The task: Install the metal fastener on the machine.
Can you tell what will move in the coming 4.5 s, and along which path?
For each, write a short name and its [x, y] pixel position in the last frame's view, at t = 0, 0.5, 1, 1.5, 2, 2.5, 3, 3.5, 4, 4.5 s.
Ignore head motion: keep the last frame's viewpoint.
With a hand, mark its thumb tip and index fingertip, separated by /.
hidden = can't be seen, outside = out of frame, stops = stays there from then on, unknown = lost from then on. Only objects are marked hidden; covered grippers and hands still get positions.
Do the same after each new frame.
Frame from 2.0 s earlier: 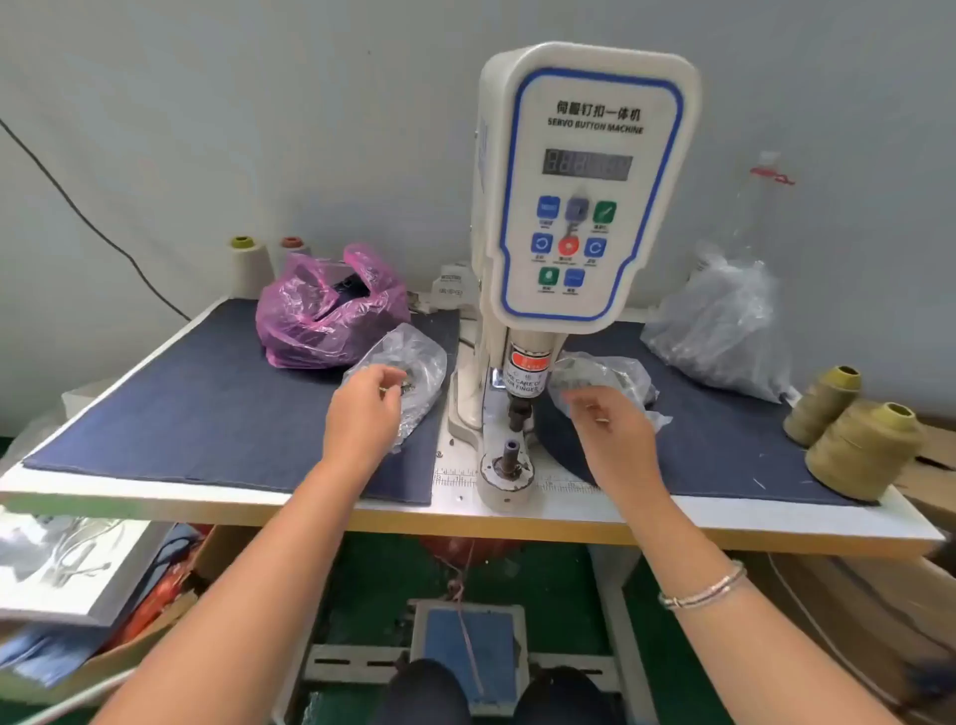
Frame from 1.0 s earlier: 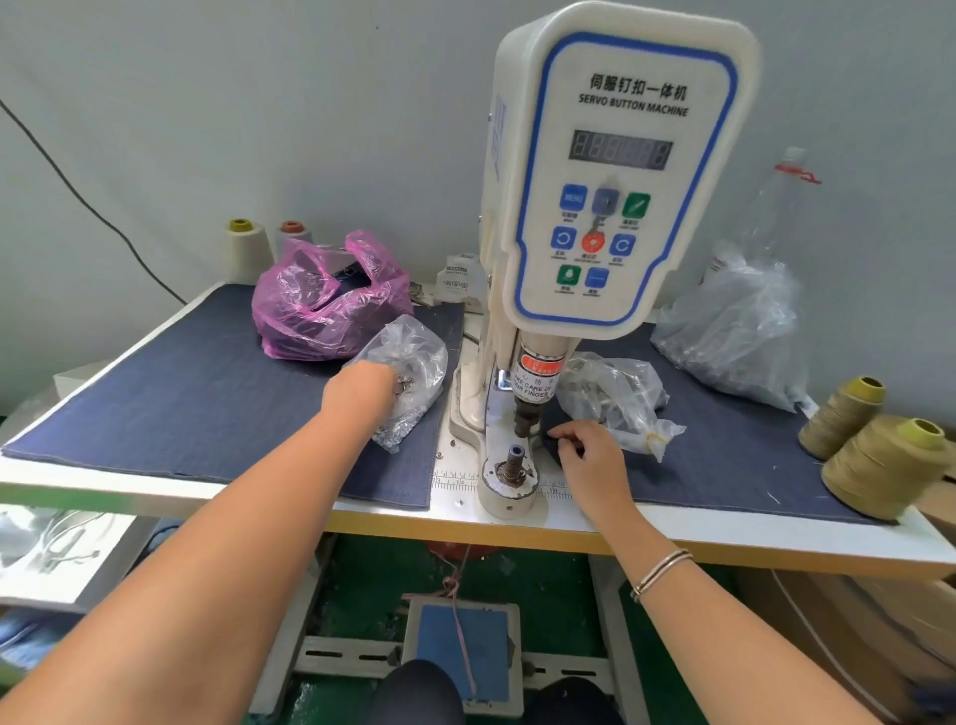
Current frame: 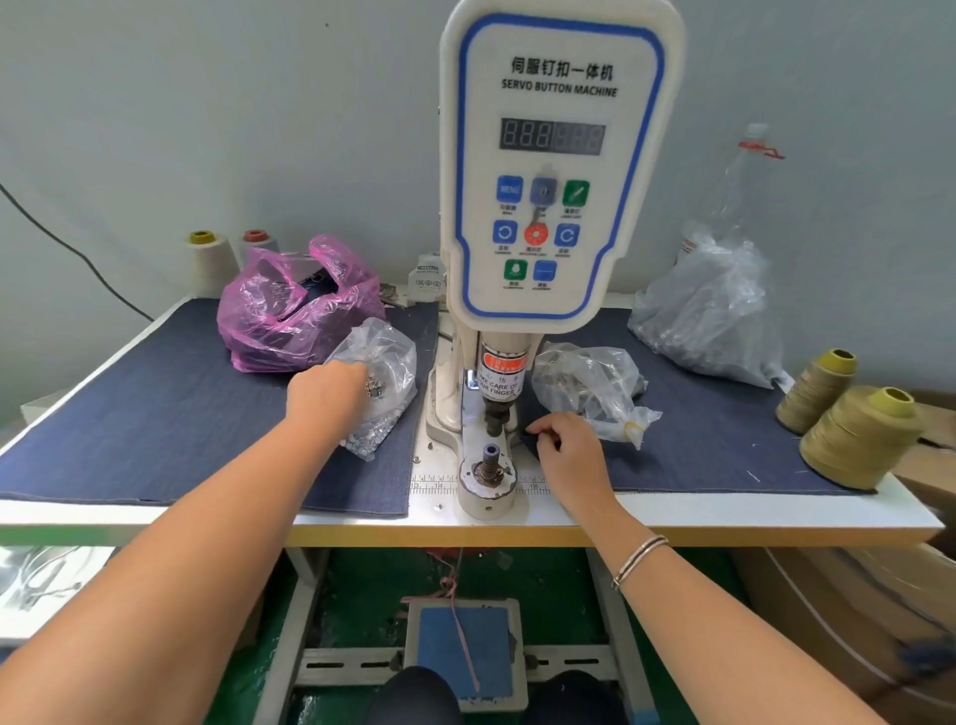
small silver rivet tack: hidden [456, 412] [484, 438] [491, 443] [490, 448] stops
left hand: [346, 384]/[352, 386] [454, 416]/[456, 421] [479, 441]/[486, 444] [477, 446]/[488, 443] [455, 436]/[463, 444] [454, 441]/[459, 450] stops
right hand: [544, 432]/[527, 432] [532, 421]/[520, 417] [488, 432]/[481, 445] [490, 433]/[490, 437] [485, 440]/[507, 446] [533, 393]/[527, 406] [590, 405]/[595, 391] [590, 402]/[588, 403] [585, 409]/[587, 405] [503, 427]/[505, 440]

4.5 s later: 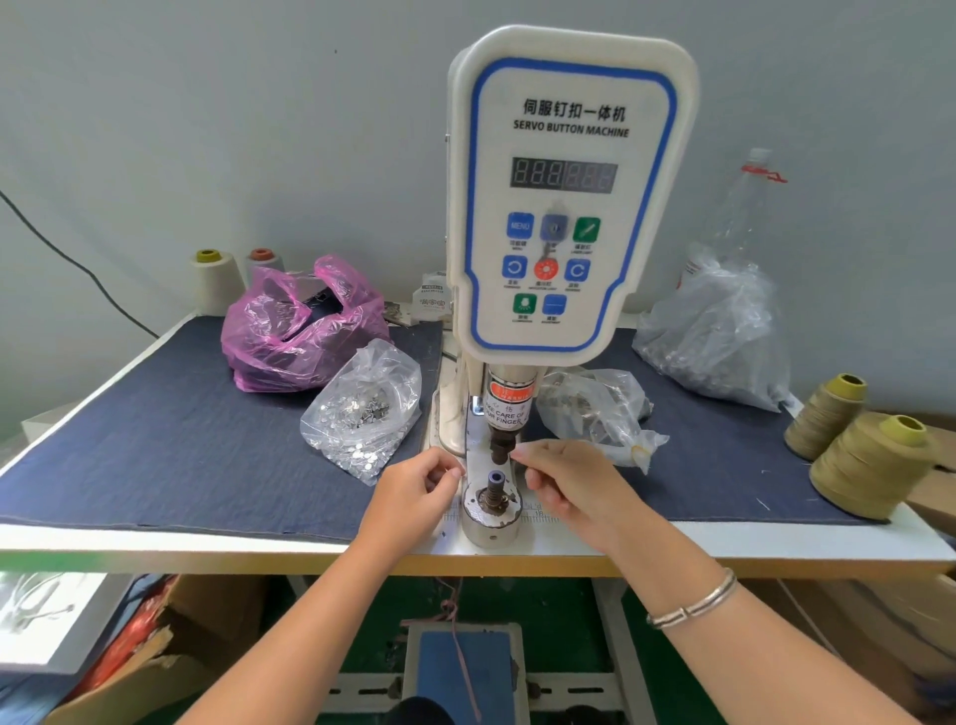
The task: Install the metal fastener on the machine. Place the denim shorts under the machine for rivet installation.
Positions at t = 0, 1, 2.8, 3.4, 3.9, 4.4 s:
right hand: [508, 453]/[510, 466] [501, 462]/[492, 471] [553, 448]/[543, 447] unknown

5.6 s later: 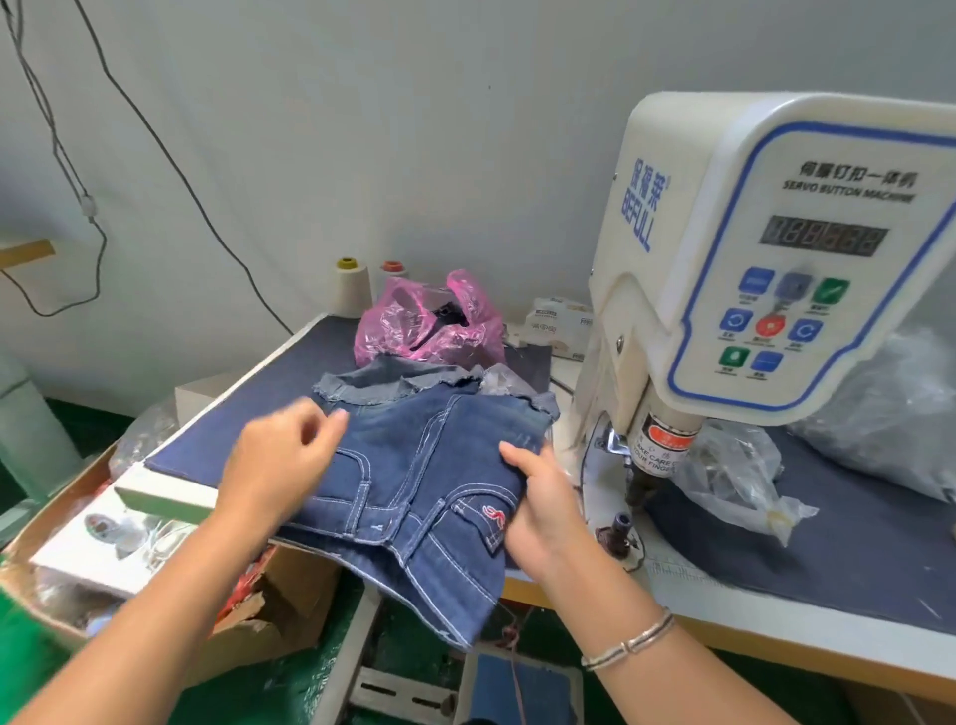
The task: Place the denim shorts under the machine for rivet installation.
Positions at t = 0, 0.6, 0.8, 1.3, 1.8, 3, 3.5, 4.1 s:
blue denim shorts: [411, 478] [397, 467] [399, 462] [357, 441] [421, 589] [573, 613] [652, 681] [620, 635]
left hand: [346, 412]/[325, 450] [448, 502]/[450, 497] [382, 453]/[401, 445] [291, 265]/[319, 262] [505, 459]/[508, 484] [596, 462]/[580, 453] [654, 538]/[657, 544] [578, 534]/[592, 522]
right hand: [487, 444]/[498, 414] [482, 453]/[506, 405] [476, 462]/[513, 413] [540, 427]/[524, 415] [460, 497]/[482, 411] [631, 616]/[636, 541] [711, 609]/[631, 566] [634, 523]/[622, 539]

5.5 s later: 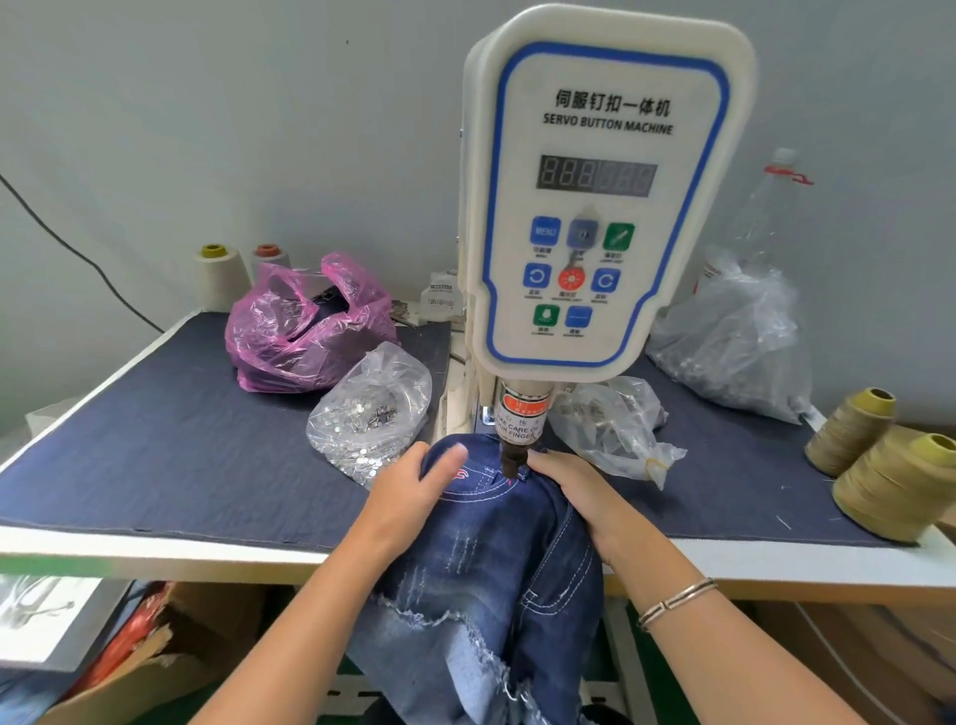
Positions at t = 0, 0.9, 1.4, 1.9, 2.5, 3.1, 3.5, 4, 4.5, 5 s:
blue denim shorts: [481, 576] [474, 583] [479, 580] [475, 585] [473, 583] [473, 580] [475, 579] [472, 624] [254, 521] [230, 535]
small brass rivet cap: hidden hidden hidden hidden hidden [505, 487] [504, 489] [497, 565] [275, 385] hidden
left hand: [466, 447]/[444, 481] [476, 481]/[457, 464] [480, 491]/[463, 461] [473, 485]/[461, 461] [464, 489]/[457, 457] [459, 481]/[456, 461] [465, 481]/[458, 461] [458, 541]/[473, 525] [245, 335]/[283, 287] [251, 414]/[265, 369]
right hand: [514, 450]/[495, 458] [513, 453]/[495, 458] [515, 454]/[495, 463] [515, 457]/[498, 466] [516, 453]/[498, 455] [519, 449]/[498, 451] [520, 450]/[498, 452] [522, 525]/[498, 530] [396, 551]/[370, 483] [353, 507]/[329, 479]

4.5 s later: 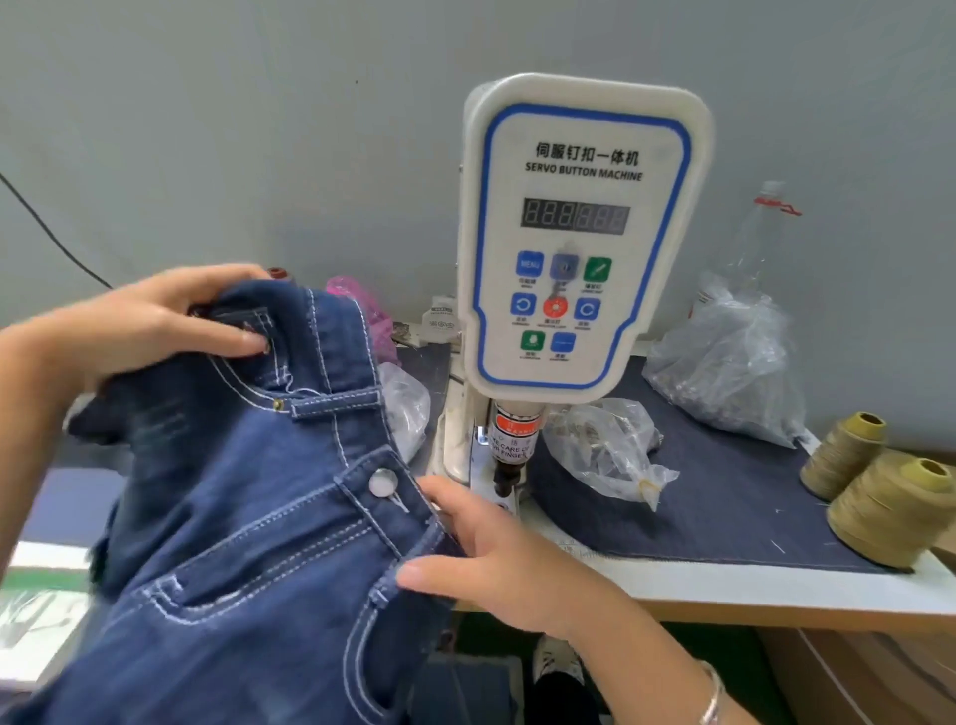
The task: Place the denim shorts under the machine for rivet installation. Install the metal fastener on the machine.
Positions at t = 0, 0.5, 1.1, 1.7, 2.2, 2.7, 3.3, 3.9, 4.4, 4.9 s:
blue denim shorts: [254, 531] [228, 552] [214, 516] stops
small silver rivet tack: hidden hidden hidden hidden hidden hidden [427, 549] [500, 515] [503, 501] [500, 506]
left hand: [251, 355]/[288, 311] [253, 432]/[268, 388] [362, 434]/[380, 438] [401, 436]/[404, 439] [423, 464]/[432, 460] [421, 576]/[425, 567] [431, 547]/[422, 551] [495, 516]/[488, 517] [489, 499]/[488, 496] [452, 474]/[464, 483]
right hand: [388, 567]/[366, 500] [350, 525]/[327, 497] [536, 563]/[506, 562] [616, 499]/[589, 492] [590, 503]/[569, 500] [589, 503]/[568, 499] [591, 501]/[570, 497] [501, 502]/[489, 512] [506, 495]/[505, 505] [497, 497]/[521, 508]

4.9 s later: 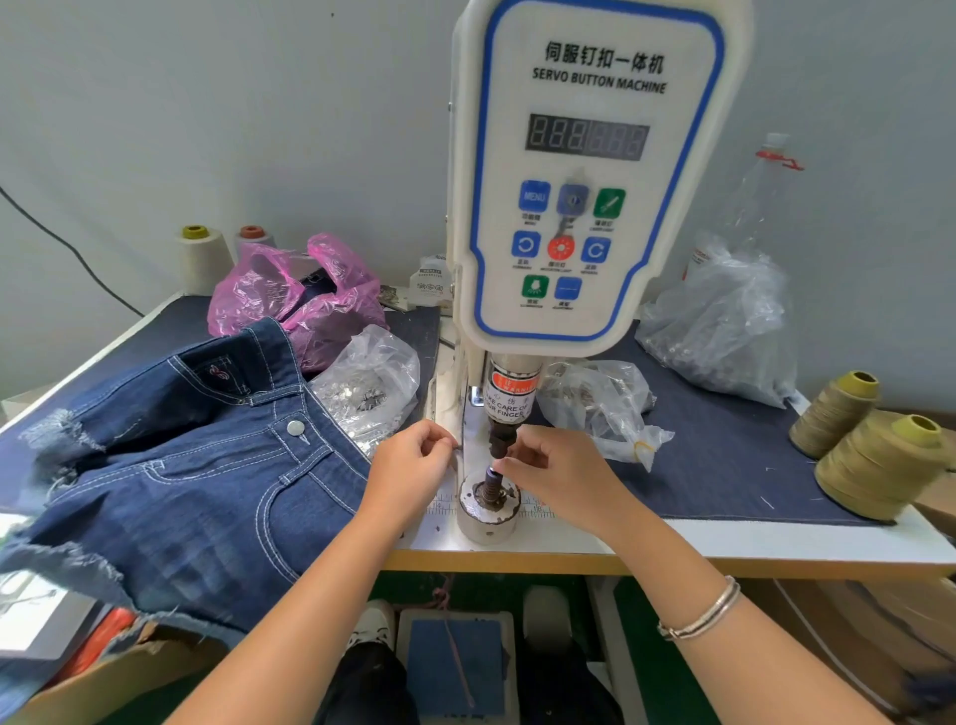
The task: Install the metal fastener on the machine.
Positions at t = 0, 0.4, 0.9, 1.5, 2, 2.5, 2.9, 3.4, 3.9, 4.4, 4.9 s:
right hand: [492, 459]/[517, 469] [491, 458]/[495, 460] [520, 445]/[508, 439] [597, 409]/[598, 400] [579, 410]/[581, 396] [579, 411]/[590, 409] [592, 431]/[592, 416] [589, 392]/[585, 400] [587, 430]/[598, 402] [583, 399]/[580, 402] [590, 390]/[590, 394]

